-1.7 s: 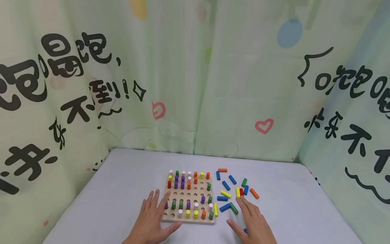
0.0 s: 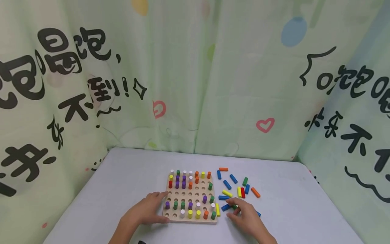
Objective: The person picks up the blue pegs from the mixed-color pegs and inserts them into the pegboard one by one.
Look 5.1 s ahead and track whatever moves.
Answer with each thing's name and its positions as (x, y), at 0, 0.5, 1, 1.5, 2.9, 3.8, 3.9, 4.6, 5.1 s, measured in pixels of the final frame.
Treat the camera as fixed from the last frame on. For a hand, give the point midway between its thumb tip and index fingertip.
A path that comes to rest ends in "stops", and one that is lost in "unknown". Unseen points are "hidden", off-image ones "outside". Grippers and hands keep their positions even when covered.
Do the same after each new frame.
blue cylindrical peg: (226, 207) (225, 208) (225, 209) (225, 207) (205, 195) (191, 192) (189, 192) (183, 190) (179, 191)
right hand: (230, 206) (230, 205) (230, 207) (231, 206) (211, 195) (197, 193) (196, 193) (190, 190) (186, 190)

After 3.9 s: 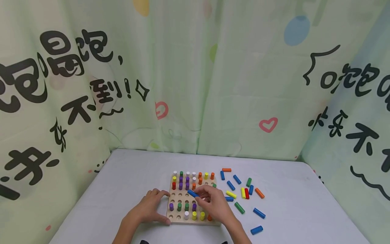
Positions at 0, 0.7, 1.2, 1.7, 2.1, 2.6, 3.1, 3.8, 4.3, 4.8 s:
blue cylindrical peg: (193, 194) (187, 192) (182, 192) (181, 192) (178, 192) (176, 194) (174, 194) stops
right hand: (200, 194) (194, 192) (190, 191) (188, 191) (186, 192) (184, 191) (181, 188) (180, 188) (182, 191) (188, 196)

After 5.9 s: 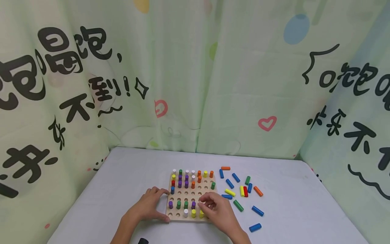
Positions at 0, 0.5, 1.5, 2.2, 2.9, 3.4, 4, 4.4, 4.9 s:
right hand: (203, 200) (210, 199) (221, 198) (225, 197) (231, 196) stops

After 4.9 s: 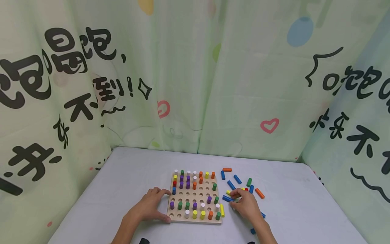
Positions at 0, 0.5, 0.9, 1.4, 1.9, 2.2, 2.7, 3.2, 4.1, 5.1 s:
blue cylindrical peg: (228, 199) (227, 199) (226, 197) (224, 194) (221, 193) (218, 193) (214, 192) (207, 193) (200, 192) (193, 192)
right hand: (234, 197) (234, 198) (233, 197) (230, 194) (227, 193) (224, 193) (219, 193) (213, 194) (206, 193) (200, 192)

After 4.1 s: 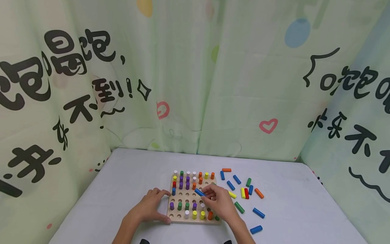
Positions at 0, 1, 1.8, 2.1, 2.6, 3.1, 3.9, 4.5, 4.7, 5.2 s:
blue cylindrical peg: (200, 192) (193, 192) (190, 193) (188, 193) (185, 193) (183, 194) (181, 193) stops
right hand: (206, 193) (200, 193) (196, 193) (195, 193) (192, 193) (191, 190) (187, 188) (188, 189) (189, 190) (194, 190)

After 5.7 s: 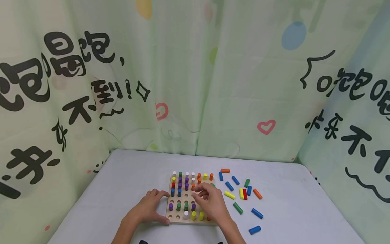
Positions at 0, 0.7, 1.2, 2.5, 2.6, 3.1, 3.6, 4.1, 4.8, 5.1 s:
right hand: (198, 191) (209, 197) (218, 199) (245, 204) (247, 204) (254, 206) (262, 206) (263, 208) (262, 212) (262, 213)

